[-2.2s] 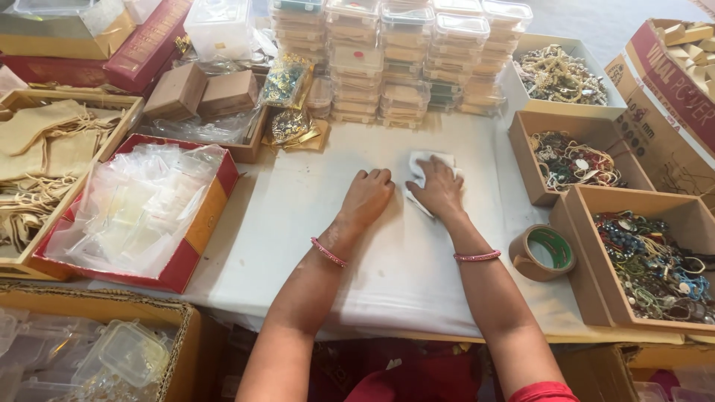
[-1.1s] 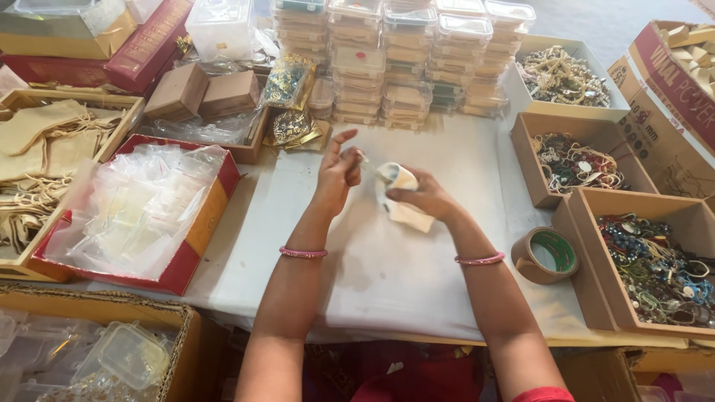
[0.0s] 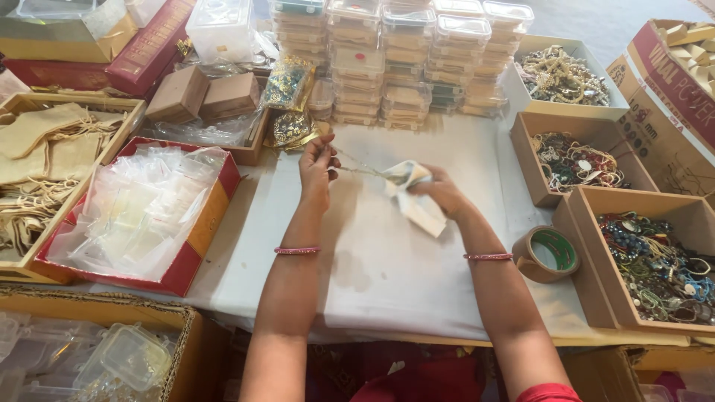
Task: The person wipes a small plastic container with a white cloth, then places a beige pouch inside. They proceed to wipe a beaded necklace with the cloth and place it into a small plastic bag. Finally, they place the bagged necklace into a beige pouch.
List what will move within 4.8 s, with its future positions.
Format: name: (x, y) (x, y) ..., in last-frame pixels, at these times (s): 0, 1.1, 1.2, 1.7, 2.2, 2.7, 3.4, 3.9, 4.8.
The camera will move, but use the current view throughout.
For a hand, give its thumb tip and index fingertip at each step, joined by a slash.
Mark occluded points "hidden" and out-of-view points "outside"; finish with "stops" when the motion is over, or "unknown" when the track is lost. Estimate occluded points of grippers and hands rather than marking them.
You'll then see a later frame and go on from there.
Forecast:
white cloth: (413, 194) (436, 181) (444, 180) (391, 177) (403, 155) (430, 166) (436, 165) (425, 167) (446, 162)
green beaded necklace: (371, 172) (396, 183) (403, 183) (378, 193) (384, 184) (395, 181) (397, 181) (391, 181) (407, 182)
left hand: (330, 147)/(334, 138) (358, 166)/(363, 159) (370, 178)/(371, 172) (358, 181)/(358, 181) (362, 181)/(358, 180) (361, 181)/(356, 180) (359, 181)/(350, 180) (364, 181)/(366, 178) (373, 183)/(368, 178)
right hand: (411, 192)/(402, 173) (441, 174)/(438, 163) (450, 170)/(465, 151) (387, 204)/(379, 187) (405, 179)/(395, 157) (434, 179)/(432, 174) (439, 184)/(428, 175) (428, 185)/(412, 173) (442, 177)/(434, 163)

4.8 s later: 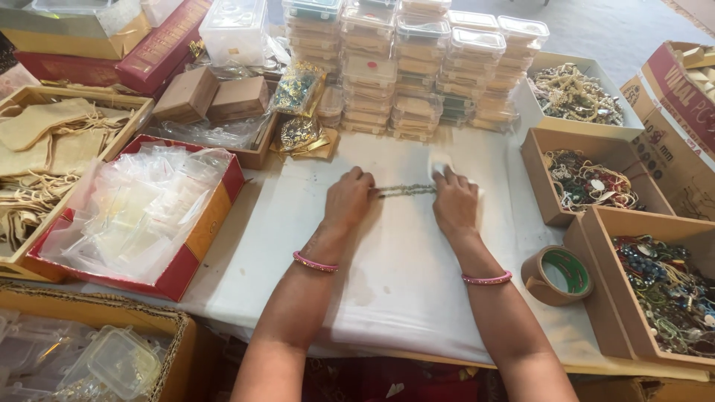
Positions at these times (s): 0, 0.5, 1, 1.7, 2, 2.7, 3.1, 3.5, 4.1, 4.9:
white cloth: (446, 173) (449, 175) (412, 182) (414, 181) (425, 179) (431, 170) (428, 180) (384, 185) (408, 171) (394, 181)
green beaded necklace: (407, 191) (414, 196) (399, 203) (393, 193) (397, 192) (400, 196) (395, 195) (420, 190) (391, 197) (386, 192)
left hand: (374, 191)/(368, 186) (392, 208)/(385, 204) (379, 203)/(374, 197) (365, 179)/(366, 177) (363, 179)/(370, 176) (369, 197)/(365, 186) (367, 195)/(365, 191) (372, 195)/(370, 193) (369, 194)/(366, 191) (370, 195)/(363, 184)
right hand: (442, 188)/(435, 173) (448, 192)/(439, 182) (422, 197)/(408, 190) (420, 201)/(410, 195) (431, 194)/(424, 191) (431, 185)/(424, 171) (430, 196)/(418, 187) (397, 204)/(379, 186) (417, 196)/(402, 180) (403, 206)/(383, 190)

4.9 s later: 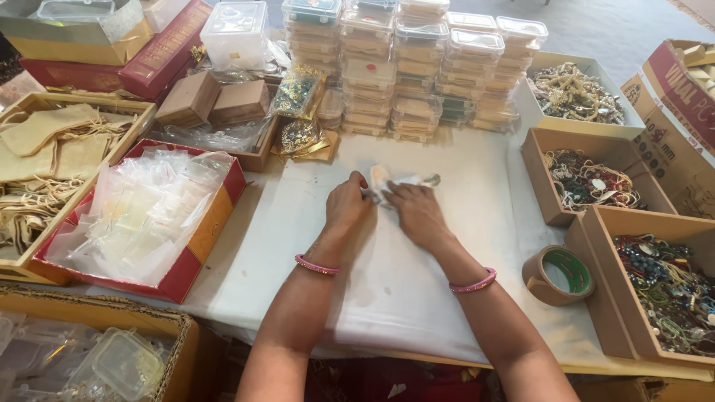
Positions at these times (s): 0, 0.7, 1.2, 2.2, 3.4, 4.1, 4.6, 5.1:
white cloth: (393, 182) (404, 180) (450, 174) (395, 180) (463, 173) (428, 160) (445, 173) (386, 185)
green beaded necklace: (385, 193) (386, 194) (392, 193) (377, 194) (403, 189) (392, 192) (402, 192) (413, 187)
left hand: (370, 196)/(363, 185) (373, 187)/(371, 187) (359, 184)/(357, 182) (362, 195)/(353, 194) (366, 193)/(347, 186) (367, 197)/(354, 191) stops
right hand: (403, 206)/(383, 190) (409, 190)/(408, 173) (436, 184)/(429, 165) (395, 208)/(383, 192) (455, 177)/(453, 164) (430, 187)/(415, 165) (447, 191)/(433, 179) (381, 209)/(375, 188)

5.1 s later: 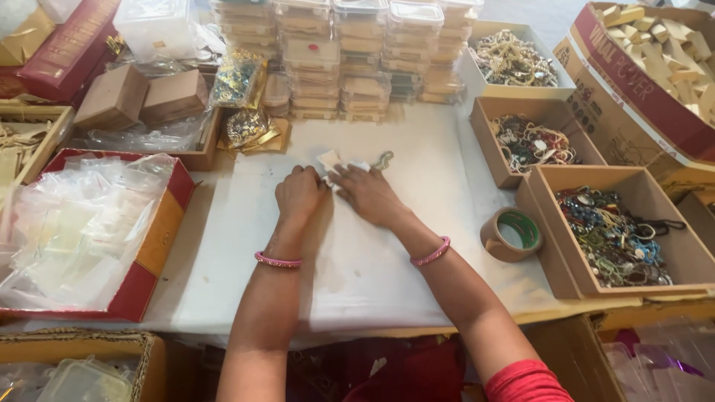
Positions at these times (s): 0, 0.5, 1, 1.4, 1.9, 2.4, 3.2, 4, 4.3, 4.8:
white cloth: (341, 169) (381, 154) (412, 148) (440, 160) stops
green beaded necklace: (369, 168) (354, 179) (359, 173) (343, 184) (338, 179) (352, 180) (337, 180) (343, 174) (341, 165) (343, 176)
left hand: (324, 185)/(316, 179) (330, 177)/(322, 176) (328, 170)/(323, 167) (340, 170)/(341, 171) (329, 156)/(341, 161) (349, 171)/(347, 186) (333, 160)/(343, 159) (335, 164)/(348, 162) (345, 176)/(347, 152) (341, 183)/(341, 166)
right hand: (339, 194)/(331, 173) (383, 169)/(369, 148) (404, 163)/(393, 153) (340, 197)/(338, 159) (348, 175)/(357, 174) (354, 182)/(360, 178) (353, 188)/(352, 182) (345, 183)/(350, 179) (344, 184)/(353, 169) (347, 191)/(350, 177)

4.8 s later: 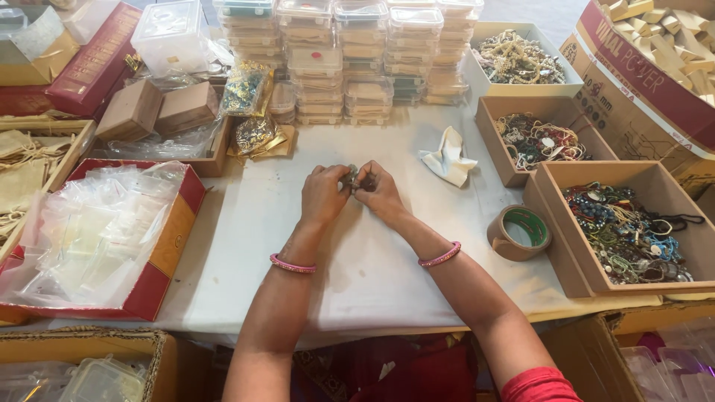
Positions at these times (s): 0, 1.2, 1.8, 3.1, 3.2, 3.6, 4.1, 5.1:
green beaded necklace: (352, 179) (345, 173) (377, 183) (375, 187) (375, 186) (374, 186) (376, 184) (373, 189)
small clear plastic bag: hidden hidden hidden hidden hidden hidden (116, 145) (346, 168)
left hand: (350, 185)/(350, 169) (341, 170)/(338, 167) (345, 162)/(339, 152) (102, 138)/(105, 132) (120, 139)/(113, 136) (182, 163)/(169, 166) (137, 148)/(110, 142) (338, 154)/(335, 140)
right hand: (356, 193)/(359, 179) (366, 166)/(348, 176) (386, 162)/(374, 171) (368, 182)/(366, 176) (367, 182)/(366, 176) (367, 183)/(365, 177) (366, 182)/(365, 176) (374, 170)/(364, 177)

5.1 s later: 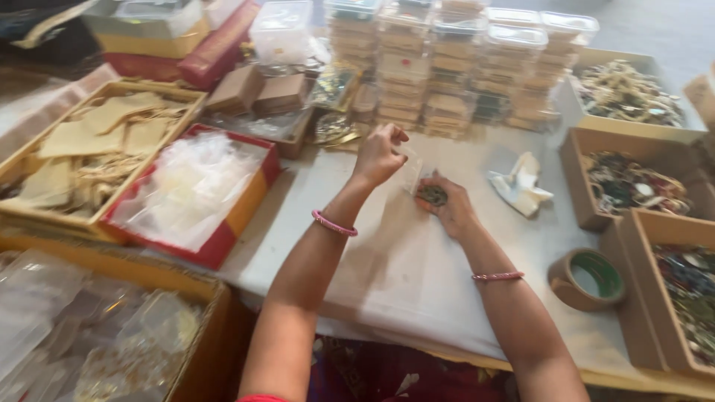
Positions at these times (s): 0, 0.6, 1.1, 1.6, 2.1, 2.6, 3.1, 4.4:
green beaded necklace: (431, 195) (440, 189) (437, 194) (434, 196) (433, 198) (433, 198) (448, 166) (419, 173)
small clear plastic bag: (409, 170) (423, 179) (424, 182) (423, 183) (422, 188) (423, 191) (433, 186) (417, 178)
left hand: (405, 155)/(404, 141) (433, 173)/(422, 172) (420, 169)/(414, 170) (418, 171)/(414, 165) (429, 213)/(428, 164) (431, 212)/(429, 173) (449, 203)/(439, 180) (436, 183)/(430, 158)
right hand: (436, 177)/(425, 182) (425, 186)/(430, 188) (433, 182)/(426, 182) (430, 183)/(424, 183) (427, 180)/(422, 185) (425, 183)/(425, 184) (476, 151)/(456, 142) (423, 174)/(421, 170)

